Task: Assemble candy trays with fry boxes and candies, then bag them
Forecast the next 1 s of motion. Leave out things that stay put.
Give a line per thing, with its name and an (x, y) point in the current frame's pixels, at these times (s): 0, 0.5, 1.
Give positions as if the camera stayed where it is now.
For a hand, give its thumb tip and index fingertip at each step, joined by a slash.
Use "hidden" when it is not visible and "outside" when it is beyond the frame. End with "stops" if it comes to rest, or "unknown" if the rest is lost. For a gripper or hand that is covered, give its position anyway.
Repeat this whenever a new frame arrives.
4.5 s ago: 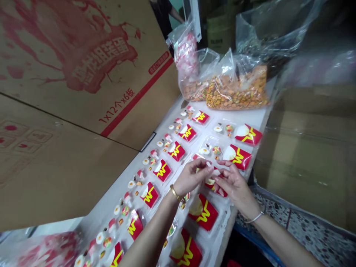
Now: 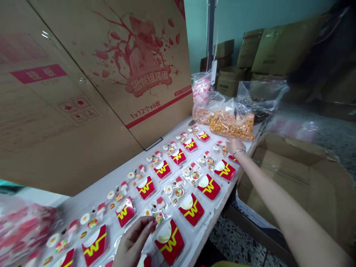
left hand: (154, 225)/(156, 222) outside unknown

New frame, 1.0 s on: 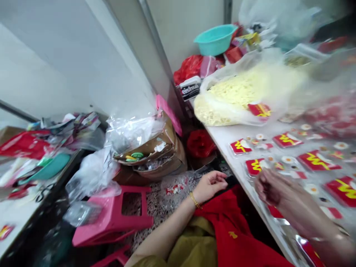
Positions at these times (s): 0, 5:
left hand: (229, 185)/(227, 178) (141, 131)/(141, 132)

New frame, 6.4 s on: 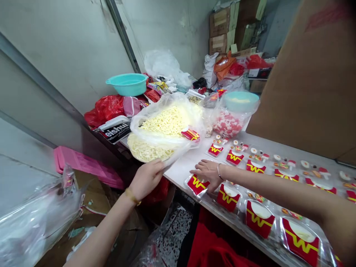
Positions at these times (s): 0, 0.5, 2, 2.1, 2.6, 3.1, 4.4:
stack of clear plastic bags: (172, 157) (196, 168) (190, 166) stops
candy tray with red fry box: (201, 182) (255, 204) (245, 193) (250, 198) (267, 212) (266, 212) (270, 209)
clear plastic bag: hidden hidden (201, 170) (204, 172) (222, 177) (229, 179) (229, 203)
left hand: (165, 169)/(166, 176) (189, 180)/(198, 171) (223, 174)/(220, 174) (228, 177)/(225, 178) (249, 191)/(248, 192) (243, 191)/(247, 188) (254, 205)/(258, 199)
right hand: (210, 195)/(191, 175) (260, 222)/(244, 188) (245, 209)/(237, 175) (249, 213)/(239, 178) (266, 228)/(253, 190) (263, 226)/(254, 190) (271, 225)/(258, 191)

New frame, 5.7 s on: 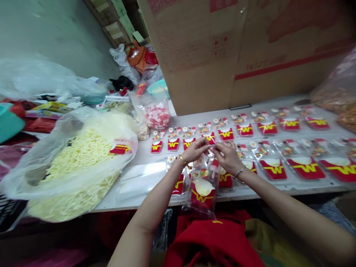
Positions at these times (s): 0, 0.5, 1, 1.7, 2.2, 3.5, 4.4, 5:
candy tray with red fry box: (202, 187) (266, 158) hidden hidden hidden hidden hidden hidden
candy tray with red fry box: (178, 179) (178, 179) (178, 179) (179, 182) (170, 183) (167, 186) (166, 181) (166, 181)
clear plastic bag: (202, 190) (267, 160) hidden hidden hidden hidden hidden hidden
clear plastic bag: hidden hidden hidden (139, 188) (137, 192) (139, 193) (142, 196) (147, 199)
left hand: (211, 147)/(207, 149) (205, 138)/(201, 127) (156, 168)/(154, 169) (150, 181)/(151, 185) (145, 189)/(146, 193) (152, 196)/(148, 184) (150, 203)/(151, 207) (150, 198)/(150, 189)
right hand: (211, 149)/(213, 154) (267, 133)/(261, 137) (245, 147)/(247, 137) (184, 192)/(164, 188) (168, 196)/(149, 183) (163, 205)/(150, 185) (153, 201)/(147, 178) (168, 186)/(173, 160)

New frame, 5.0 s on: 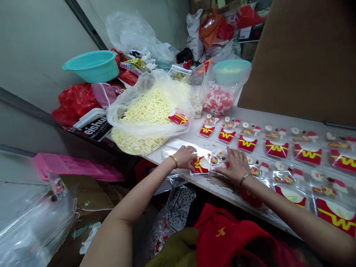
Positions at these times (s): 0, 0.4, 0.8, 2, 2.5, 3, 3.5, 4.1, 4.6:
candy tray with red fry box: (208, 163) (200, 167) (205, 183) outside hidden hidden hidden hidden hidden
candy tray with red fry box: (254, 185) (254, 185) (254, 185) (254, 185) (254, 185) (242, 179) (234, 176) (230, 177) (232, 172)
clear plastic bag: (192, 169) (194, 173) (203, 186) outside hidden hidden hidden hidden hidden
clear plastic bag: hidden hidden hidden hidden hidden (195, 156) (195, 162) (198, 162) (205, 165)
left hand: (195, 170)/(197, 162) (209, 160)/(208, 160) (223, 154)/(219, 155) (247, 159)/(240, 155) (209, 157)/(204, 155) (209, 160)/(208, 163) (211, 165)/(210, 168) (209, 170)/(211, 163) (214, 180)/(212, 184)
right hand: (215, 170)/(228, 149) (220, 154)/(215, 156) (222, 158)/(223, 163) outside (250, 193)/(244, 181) (253, 201)/(229, 171) (233, 192)/(220, 162) (224, 191)/(218, 164) (218, 180)/(219, 158)

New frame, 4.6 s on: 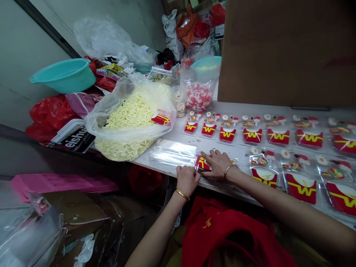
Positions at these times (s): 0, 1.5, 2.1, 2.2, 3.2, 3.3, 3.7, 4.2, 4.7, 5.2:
candy tray with red fry box: (212, 164) (198, 174) (238, 175) (257, 180) (346, 186) stops
candy tray with red fry box: (264, 171) (264, 171) (264, 171) (264, 171) (264, 171) (264, 171) (262, 175) (255, 171) (234, 173) (226, 173)
clear plastic bag: (186, 161) (193, 177) (242, 181) (262, 185) (346, 186) stops
clear plastic bag: hidden hidden hidden hidden hidden hidden (174, 154) (184, 158) (186, 160) (188, 161)
left hand: (197, 173)/(197, 177) (222, 156)/(218, 156) (230, 131)/(225, 134) (241, 129)/(235, 132) (188, 149)/(187, 150) (192, 153)/(189, 151) (191, 153)/(190, 155) (205, 161)/(203, 165) (207, 163)/(205, 166) (214, 172)/(211, 165)
right hand: (201, 173)/(201, 152) (220, 157)/(224, 149) (235, 151)/(235, 147) (251, 151)/(248, 149) (241, 179)/(239, 170) (229, 181)/(227, 172) (262, 198)/(239, 163) (266, 190)/(237, 164) (234, 188)/(218, 160) (220, 190)/(213, 161)

